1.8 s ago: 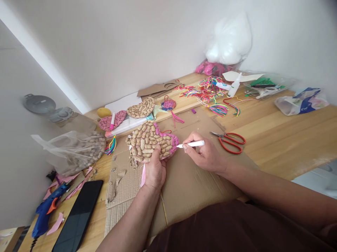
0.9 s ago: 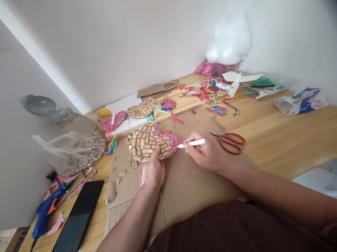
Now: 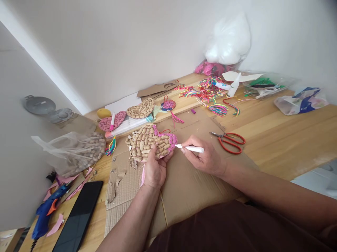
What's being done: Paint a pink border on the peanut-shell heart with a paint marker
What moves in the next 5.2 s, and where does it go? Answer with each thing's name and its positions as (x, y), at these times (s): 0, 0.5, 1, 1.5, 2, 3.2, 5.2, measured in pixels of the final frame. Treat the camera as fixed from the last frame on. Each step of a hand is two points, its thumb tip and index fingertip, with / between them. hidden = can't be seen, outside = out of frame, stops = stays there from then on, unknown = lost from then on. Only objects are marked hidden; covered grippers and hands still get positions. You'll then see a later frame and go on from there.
white paint marker with pink tip: (190, 148) (192, 146) (191, 148) (192, 145) (190, 151) (189, 152) (194, 140)
right hand: (184, 149)/(185, 151) (186, 147)/(186, 148) (185, 149)/(185, 149) (186, 147)/(186, 149) (185, 151)/(184, 152) (184, 153)/(184, 155) (189, 140)/(190, 142)

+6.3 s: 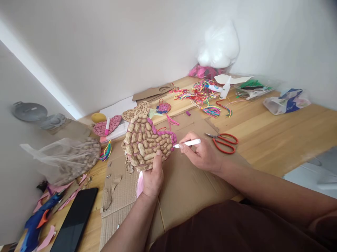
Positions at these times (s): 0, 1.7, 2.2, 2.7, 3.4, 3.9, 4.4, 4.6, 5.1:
large peanut-shell heart with pink border and tassel: (146, 144) (145, 141) (145, 141) (145, 141) (162, 148) (160, 180) (166, 189) (165, 185) (162, 183)
white paint marker with pink tip: (187, 143) (193, 134) (174, 152) (174, 142) (208, 143) (213, 163) (202, 163) (201, 166) (196, 164)
left hand: (159, 151)/(146, 140) (151, 146)/(147, 138) unknown
right hand: (181, 145)/(182, 147) (185, 134)/(187, 137) (162, 158)/(166, 156) (162, 144)/(165, 145) (192, 146)/(195, 147) (195, 171)/(198, 171) (193, 177)/(195, 174) (191, 179)/(192, 175) (191, 174)/(193, 177)

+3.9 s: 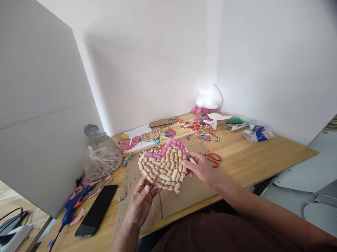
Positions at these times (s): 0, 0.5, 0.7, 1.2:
large peanut-shell heart with pink border and tassel: (164, 167) (166, 177) stops
white paint marker with pink tip: (191, 159) (188, 162) (189, 166) (186, 167)
left hand: (148, 185)/(150, 174) (163, 191)/(161, 177) (162, 190)/(158, 175) (162, 192)/(157, 176)
right hand: (181, 161)/(184, 164) (182, 169)/(185, 171) (182, 173)/(183, 174) (183, 172)/(185, 178)

